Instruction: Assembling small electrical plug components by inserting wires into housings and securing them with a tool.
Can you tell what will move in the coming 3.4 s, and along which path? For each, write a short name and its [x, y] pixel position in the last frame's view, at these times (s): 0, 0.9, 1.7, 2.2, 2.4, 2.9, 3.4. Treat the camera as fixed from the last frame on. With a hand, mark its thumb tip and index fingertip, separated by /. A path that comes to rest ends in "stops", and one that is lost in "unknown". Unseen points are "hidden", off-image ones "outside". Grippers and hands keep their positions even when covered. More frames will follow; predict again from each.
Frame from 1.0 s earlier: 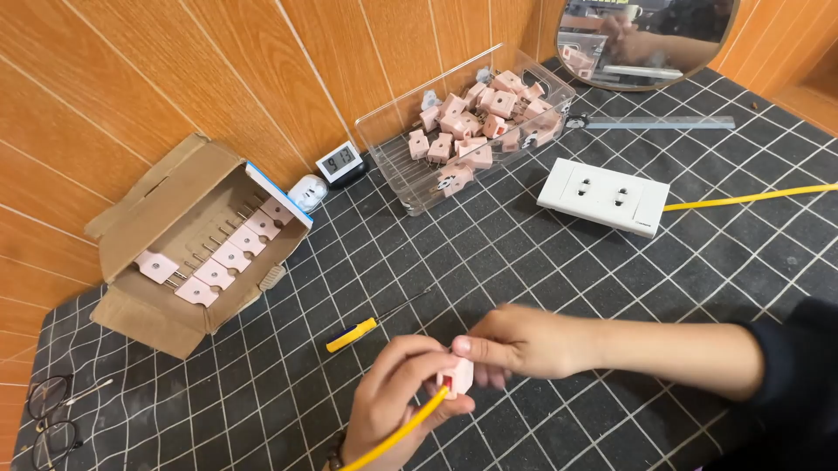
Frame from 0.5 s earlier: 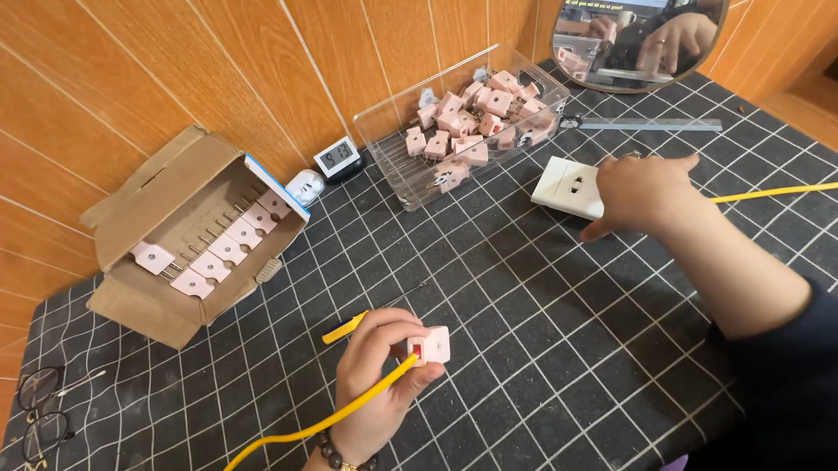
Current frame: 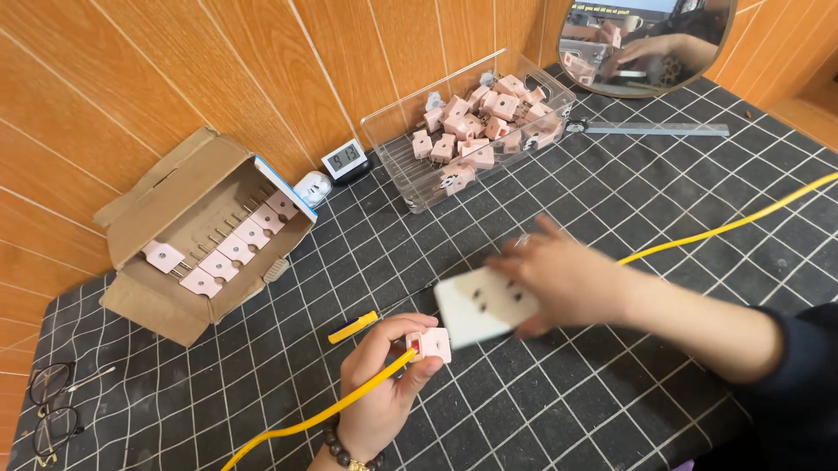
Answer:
white power socket block: [496, 298] [466, 338] [465, 335] stops
left hand: [437, 361]/[426, 330] [443, 358]/[432, 336] [463, 380]/[423, 309] [461, 384]/[435, 323] [462, 380]/[417, 307] [463, 380]/[414, 305] [460, 376]/[409, 302]
right hand: [521, 338]/[485, 268] [491, 387]/[445, 312] [496, 374]/[459, 284] [499, 374]/[457, 301] [500, 373]/[462, 282] stops

